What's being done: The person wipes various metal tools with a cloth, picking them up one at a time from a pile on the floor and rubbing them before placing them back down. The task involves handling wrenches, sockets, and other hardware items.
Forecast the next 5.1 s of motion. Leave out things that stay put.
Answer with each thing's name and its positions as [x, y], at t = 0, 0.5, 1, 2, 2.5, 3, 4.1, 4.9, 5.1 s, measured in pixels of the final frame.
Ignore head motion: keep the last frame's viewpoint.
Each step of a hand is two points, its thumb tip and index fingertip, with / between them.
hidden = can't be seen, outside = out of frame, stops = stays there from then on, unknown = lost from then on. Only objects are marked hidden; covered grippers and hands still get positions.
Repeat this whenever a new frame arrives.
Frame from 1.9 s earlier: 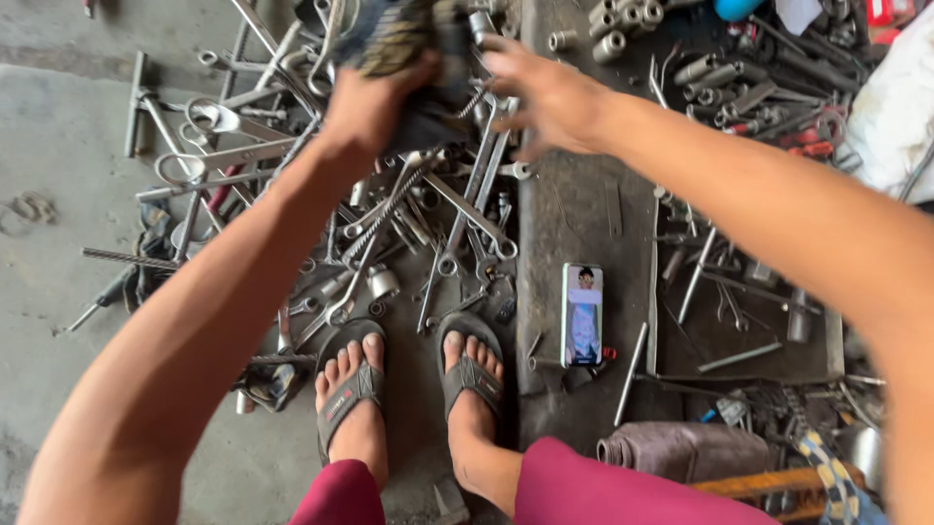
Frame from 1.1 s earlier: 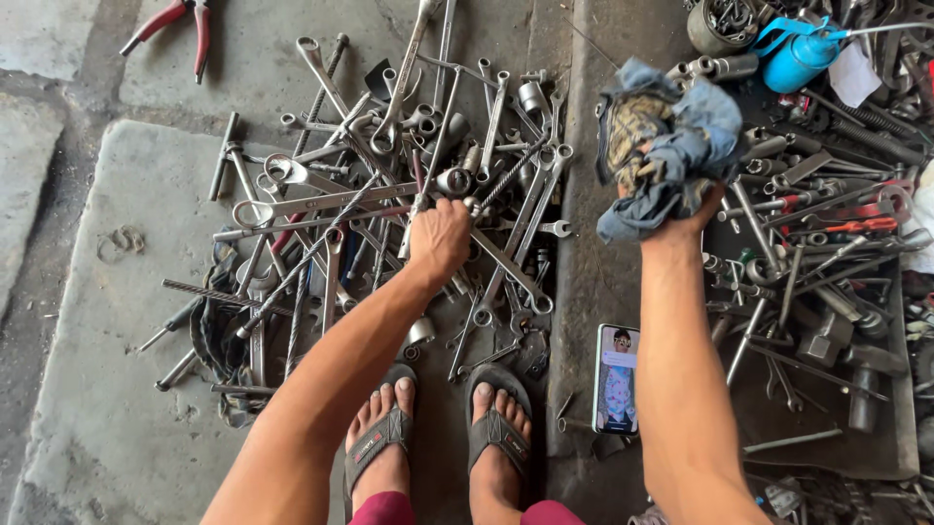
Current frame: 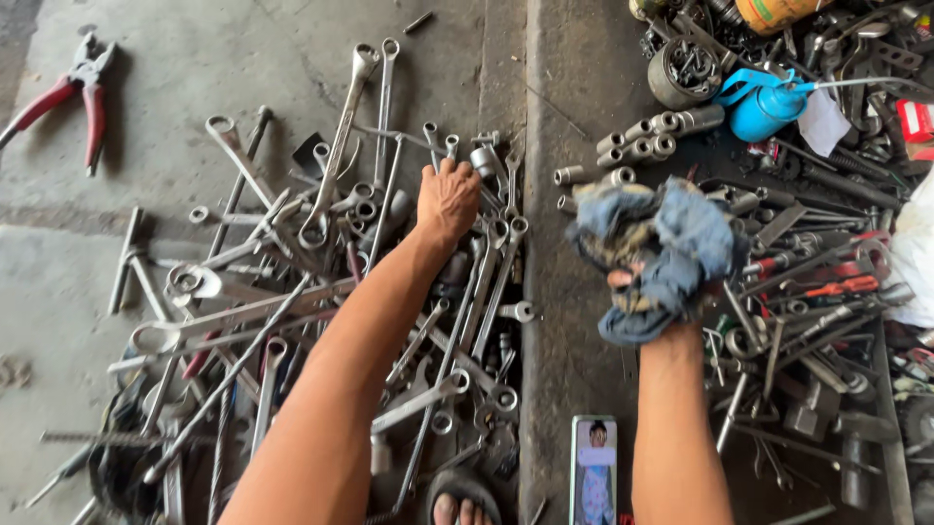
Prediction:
blue and yellow checked rag: [654, 255] [640, 256] [491, 254] [458, 325] [426, 345] [481, 357] [696, 317] [408, 318] [387, 329]
small metal socket: hidden [450, 142] [496, 281] [431, 293] [404, 279] [362, 289] [388, 307] hidden hidden
left hand: [468, 194]/[469, 188] [479, 192]/[469, 187] [509, 327]/[501, 314] [416, 327]/[436, 302] [415, 284]/[412, 287] [357, 293]/[364, 290] [409, 313]/[389, 299] [390, 322]/[410, 306] [356, 311]/[388, 310]
right hand: [690, 224]/[657, 211] [679, 232]/[645, 221] [525, 257]/[496, 265] [452, 309]/[451, 291] [427, 355]/[430, 336] [487, 330]/[485, 331] [758, 297]/[714, 265] [487, 315]/[459, 322] [509, 263]/[504, 250]

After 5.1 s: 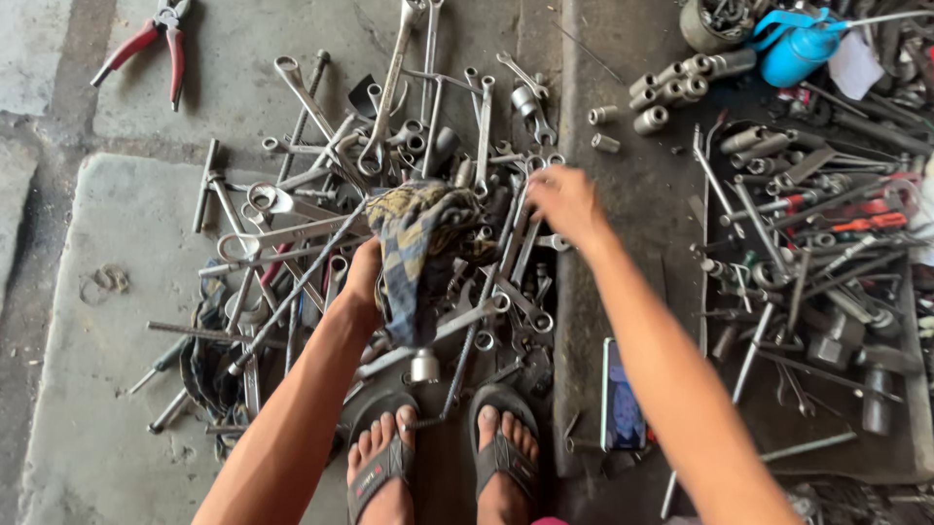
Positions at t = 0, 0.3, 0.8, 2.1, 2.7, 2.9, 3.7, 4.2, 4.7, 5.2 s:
blue and yellow checked rag: [419, 248] [391, 239] [406, 207] [377, 203] [386, 209] [371, 217] [383, 228] [459, 250] [459, 254] [443, 239]
small steel tool: hidden hidden hidden hidden hidden hidden [548, 194] [490, 257] hidden hidden
left hand: [393, 229]/[421, 231] [339, 201]/[390, 203] [339, 157]/[410, 172] [301, 176]/[380, 167] [313, 179]/[386, 171] [303, 184]/[370, 172] [313, 198]/[381, 193] [457, 241]/[456, 230] [448, 215]/[458, 231] [416, 196]/[417, 208]
right hand: [532, 189]/[528, 181] [544, 107]/[544, 95] [532, 114]/[540, 105] [522, 209]/[526, 192] [513, 245]/[511, 252] [533, 183]/[538, 153] [550, 190]/[553, 186] [487, 249]/[473, 254] [467, 244]/[468, 265] [475, 263]/[470, 301]

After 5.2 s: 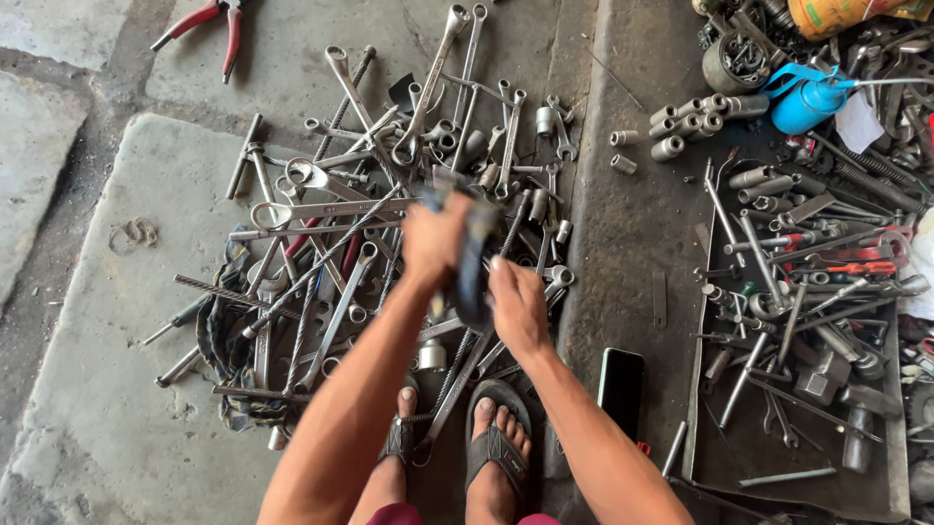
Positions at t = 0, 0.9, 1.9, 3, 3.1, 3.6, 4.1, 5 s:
blue and yellow checked rag: [467, 241] [477, 219] [463, 257] [464, 242] [420, 235] [418, 212] [411, 207] [439, 223]
small steel tool: hidden hidden [510, 231] [492, 262] [512, 256] hidden hidden hidden
left hand: [449, 196]/[446, 209] [493, 213]/[482, 217] [459, 222]/[479, 238] [465, 210]/[461, 230] [425, 205]/[431, 224] [427, 192]/[429, 203] [420, 184]/[417, 188] [438, 202]/[446, 205]
right hand: [501, 262]/[491, 298] [491, 262]/[486, 292] [509, 230]/[504, 242] [497, 262]/[503, 286] [524, 256]/[524, 281] [766, 152]/[757, 163] [529, 254]/[539, 225] [542, 221]/[544, 216]

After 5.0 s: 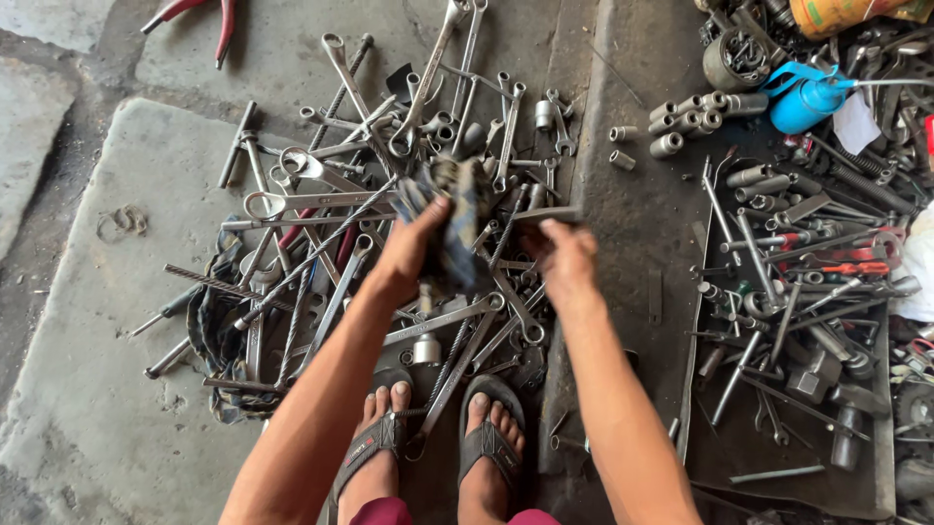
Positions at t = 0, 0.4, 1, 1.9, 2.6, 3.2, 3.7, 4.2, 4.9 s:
blue and yellow checked rag: [445, 222] [459, 207] [415, 214] [460, 207] [451, 186] [428, 174] [454, 212] [464, 207] [443, 246]
flat steel blade tool: [546, 216] [489, 220] [483, 224] [469, 244] [450, 243] [431, 242] [487, 218] [504, 221] [528, 249]
left hand: [446, 200]/[452, 204] [471, 220]/[472, 220] [378, 183]/[415, 184] [468, 190]/[469, 193] [472, 185]/[461, 175] [418, 142]/[441, 176] [451, 195]/[467, 197] [473, 213]/[469, 206] [445, 208]/[456, 219]
right hand: [547, 222]/[549, 217] [476, 238]/[501, 220] [505, 237]/[494, 262] [461, 251]/[470, 276] [464, 244]/[478, 242] [456, 274]/[446, 299] [488, 215]/[493, 226] [508, 216]/[492, 229] [560, 249]/[550, 268]

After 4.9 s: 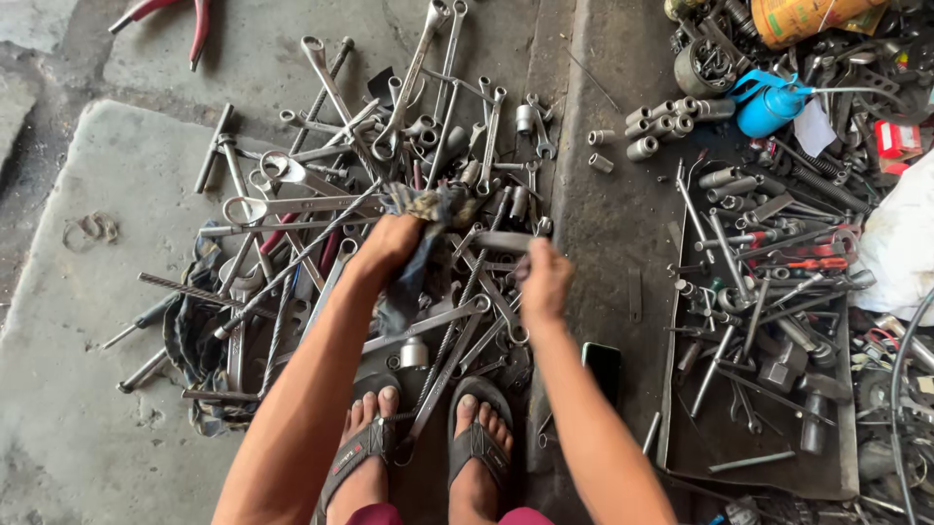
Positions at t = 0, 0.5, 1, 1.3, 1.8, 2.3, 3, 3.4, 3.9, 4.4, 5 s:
blue and yellow checked rag: [420, 241] [378, 202] [354, 182] [342, 186] [352, 185] [394, 201] [399, 202] [399, 199] [391, 206] [408, 201] [423, 218]
open-end steel wrench: hidden hidden [537, 232] [533, 233] [560, 223] [550, 227] hidden hidden [560, 222] [442, 267] [448, 277]
left hand: [422, 203]/[432, 214] [359, 169]/[380, 172] [335, 160]/[351, 159] [325, 168]/[349, 173] [339, 179]/[365, 193] [379, 181]/[394, 190] [394, 187]/[400, 190] [394, 203]/[405, 205] [371, 181]/[404, 191] [426, 190]/[386, 183] [426, 196]/[428, 195]
right hand: [536, 241]/[526, 260] [684, 259]/[680, 263] [514, 267]/[512, 257] [511, 273]/[512, 264] [554, 225]/[568, 229] [499, 255]/[502, 233] [489, 241]/[501, 232] [520, 258]/[520, 249] [570, 218]/[578, 209] [430, 276]/[434, 273] [447, 291]/[443, 297]

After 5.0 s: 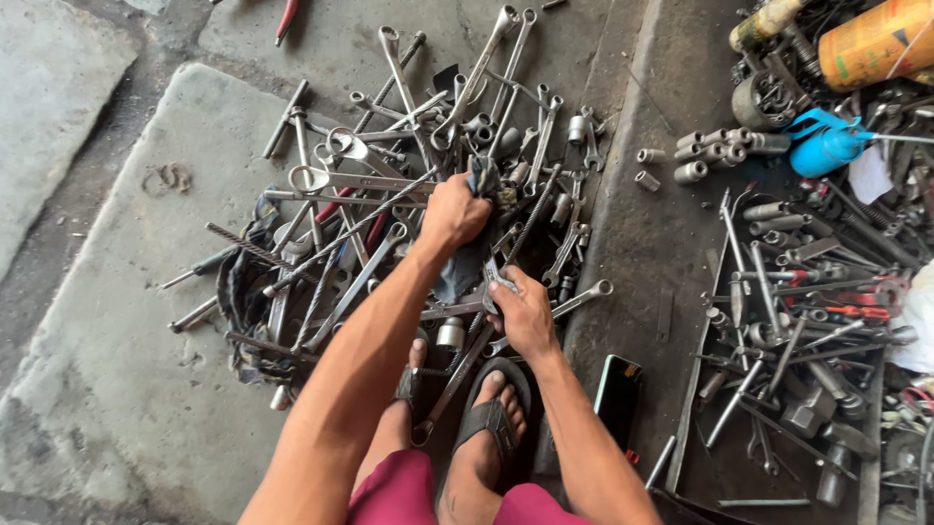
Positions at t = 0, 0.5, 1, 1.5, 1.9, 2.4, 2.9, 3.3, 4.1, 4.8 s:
blue and yellow checked rag: [474, 211] [466, 212] [481, 197] [501, 231] [518, 257] [494, 235] [462, 249] [455, 214] [399, 184] [412, 192]
open-end steel wrench: [492, 271] [492, 267] [517, 258] [501, 262] [555, 224] [545, 230] [544, 226] [522, 250] [773, 289] [765, 381]
left hand: [481, 191]/[482, 190] [471, 185]/[484, 182] [478, 190]/[481, 170] [501, 235]/[508, 227] [535, 268]/[533, 259] [503, 243]/[498, 233] [481, 234]/[477, 227] [482, 239]/[473, 222] [430, 196]/[418, 183] [439, 213]/[430, 196]
right hand: [491, 283]/[486, 289] [494, 289]/[496, 289] [533, 292]/[526, 300] [507, 264]/[519, 276] [582, 183]/[574, 205] [597, 186]/[583, 203] [630, 215]/[610, 215] [563, 259]/[553, 248] [796, 327]/[786, 312] [554, 244]/[558, 236]

